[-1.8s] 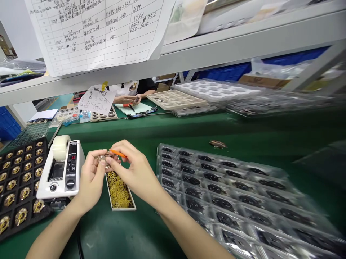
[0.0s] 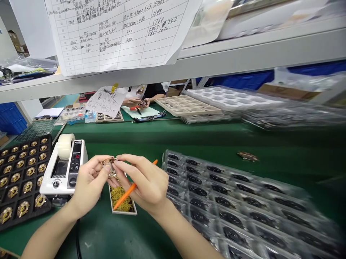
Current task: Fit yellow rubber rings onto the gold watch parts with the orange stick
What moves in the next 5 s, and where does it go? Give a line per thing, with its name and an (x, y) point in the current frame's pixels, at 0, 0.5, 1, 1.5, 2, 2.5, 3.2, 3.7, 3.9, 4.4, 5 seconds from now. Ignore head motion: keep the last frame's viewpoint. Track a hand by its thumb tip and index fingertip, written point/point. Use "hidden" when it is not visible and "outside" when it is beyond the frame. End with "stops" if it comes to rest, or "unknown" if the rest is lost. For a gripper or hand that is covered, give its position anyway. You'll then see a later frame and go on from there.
orange stick: (134, 187) (134, 187) (134, 189) (132, 187) (143, 187) (147, 192) (141, 181) (139, 174) (142, 176) (172, 169) (141, 161)
gold watch case: (111, 165) (110, 166) (109, 166) (109, 164) (109, 172) (109, 172) (111, 167) (111, 168) (112, 170) (134, 151) (119, 165)
left hand: (115, 163)/(117, 162) (112, 169)/(118, 159) (112, 169)/(117, 160) (111, 168)/(113, 160) (118, 170)/(110, 169) (118, 173)/(112, 174) (121, 170)/(116, 173) (107, 170)/(116, 160) (106, 177)/(115, 165) (57, 205)/(66, 209) (84, 182)/(82, 196)
right hand: (118, 165)/(113, 166) (119, 165)/(113, 166) (118, 167)/(112, 168) (117, 164)/(113, 167) (117, 170)/(115, 173) (120, 171)/(122, 179) (117, 167)/(130, 180) (112, 168)/(121, 181) (114, 172)/(118, 178) (137, 154)/(139, 158) (126, 166)/(127, 169)

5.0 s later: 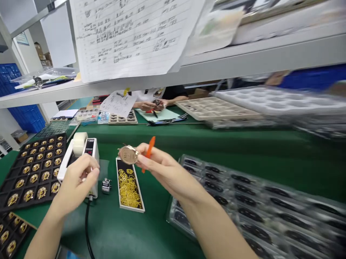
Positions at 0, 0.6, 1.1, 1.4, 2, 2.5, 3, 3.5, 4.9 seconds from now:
orange stick: (149, 153) (143, 152) (140, 153) (140, 152) (134, 159) (142, 151) (132, 153) (152, 158) (155, 172)
gold watch case: (129, 155) (126, 161) (124, 160) (124, 158) (116, 172) (123, 160) (126, 154) (132, 151) (132, 151)
gold watch case: hidden hidden hidden hidden hidden hidden hidden (65, 142) (117, 152)
left hand: (98, 167)/(96, 178) (123, 161)/(120, 172) (123, 159)/(120, 169) (113, 155)/(109, 161) (137, 186)/(134, 166) (37, 143)/(37, 142) unknown
right hand: (135, 155)/(136, 161) (133, 157)/(136, 166) (132, 158)/(134, 166) (130, 156)/(132, 163) (122, 167)/(114, 169) (142, 151)/(142, 155) (126, 152)/(129, 156) (134, 154)/(125, 161) (136, 162)/(127, 158)

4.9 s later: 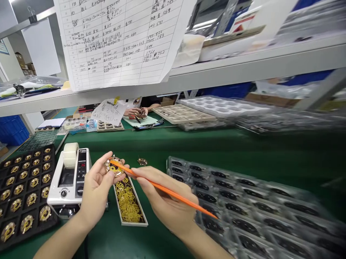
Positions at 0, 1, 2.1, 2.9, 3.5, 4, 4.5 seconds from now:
orange stick: (162, 189) (191, 198) (158, 171) (183, 176) (190, 176) (167, 162) (155, 166)
gold watch case: (115, 166) (115, 178) (112, 162) (113, 163) (114, 164) (118, 167) (124, 171)
round metal case back: hidden hidden hidden hidden hidden (140, 161) (124, 171)
left hand: (117, 168)/(113, 152) (124, 174)/(119, 170) (111, 167)/(113, 153) (117, 163)/(113, 152) (115, 165)/(115, 154) (118, 170)/(120, 154) (122, 177)/(125, 157)
right hand: (138, 176)/(130, 174) (160, 178)/(144, 172) (133, 171)/(136, 177) (181, 180)/(185, 177) (177, 180)/(182, 178) (143, 157)/(140, 165) (131, 168)/(132, 175)

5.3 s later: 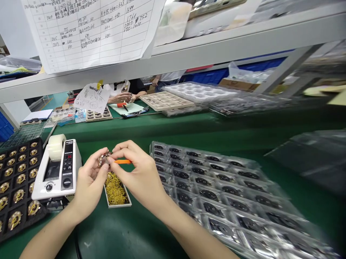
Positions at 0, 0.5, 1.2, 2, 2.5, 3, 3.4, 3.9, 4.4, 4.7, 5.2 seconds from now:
orange stick: (122, 162) (121, 156) (126, 181) (127, 185) (137, 180) (131, 188) (128, 183) (131, 165) (129, 165) (163, 151) (170, 147)
gold watch case: (105, 159) (105, 163) (104, 166) (106, 167) (105, 166) (101, 170) (100, 166) (101, 156) (109, 158) (133, 137) (131, 139)
round metal case back: (105, 158) (105, 162) hidden hidden hidden hidden hidden hidden (104, 160) (129, 139) (132, 141)
left hand: (108, 164)/(108, 149) (105, 161)/(106, 154) (109, 166)/(107, 165) (104, 170)/(110, 158) (106, 162)/(99, 164) (106, 172)/(102, 171) (104, 170)/(100, 171) (100, 158)/(108, 159) (102, 173)/(105, 157) (63, 210)/(76, 212) (69, 203)/(70, 210)
right hand: (112, 158)/(110, 163) (110, 157)/(114, 165) (112, 163)/(106, 164) (111, 167)/(105, 168) (113, 159)/(114, 156) (110, 169)/(112, 178) (106, 169)/(113, 179) (107, 155)/(115, 173) (106, 162)/(113, 168) (129, 144)/(136, 148) (137, 147)/(139, 153)

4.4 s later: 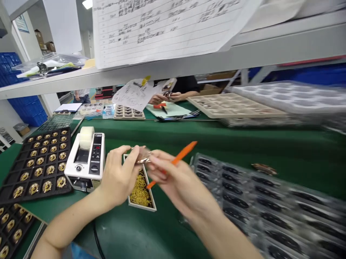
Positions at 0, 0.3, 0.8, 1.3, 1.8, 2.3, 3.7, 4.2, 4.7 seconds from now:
orange stick: (173, 163) (226, 158) (242, 153) (183, 149) (170, 154) (169, 156) (150, 142) (192, 180) (209, 171)
gold watch case: (141, 155) (177, 138) (168, 140) (137, 157) (139, 165) (139, 165) (144, 148) (159, 150) (159, 150)
round metal case back: (141, 154) (177, 137) (183, 140) (157, 157) (149, 162) (148, 162) hidden hidden hidden
left hand: (135, 165)/(141, 152) (89, 188)/(99, 195) (96, 184)/(97, 190) (145, 160)/(138, 174) (144, 160)/(136, 172) (139, 161)/(136, 172) (37, 137)/(35, 137) unknown
right hand: (146, 155)/(150, 164) (177, 142)/(184, 149) (190, 147)/(190, 153) (170, 154)/(166, 164) (161, 160)/(158, 169) (159, 160)/(157, 170) (139, 141)/(141, 144) (183, 178)/(189, 182) (180, 157)/(172, 169)

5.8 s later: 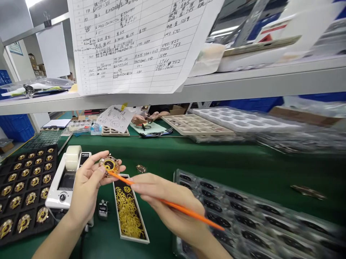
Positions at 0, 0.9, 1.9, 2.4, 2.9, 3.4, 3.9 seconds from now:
orange stick: (164, 201) (160, 209) (144, 198) (154, 190) (146, 167) (193, 179) (181, 177)
gold watch case: (110, 165) (121, 170) (120, 175) (129, 180) (110, 162) stops
left hand: (108, 163)/(109, 153) (124, 172)/(121, 159) (127, 176)/(126, 166) (131, 187)/(137, 168) (114, 169)/(110, 152) (117, 167)/(109, 149) (117, 168)/(111, 151)
right hand: (138, 190)/(127, 191) (135, 187)/(126, 186) (135, 180)/(126, 180) (137, 176)/(134, 184) (141, 172)/(146, 180) (191, 181)/(194, 180) (181, 182)/(184, 178)

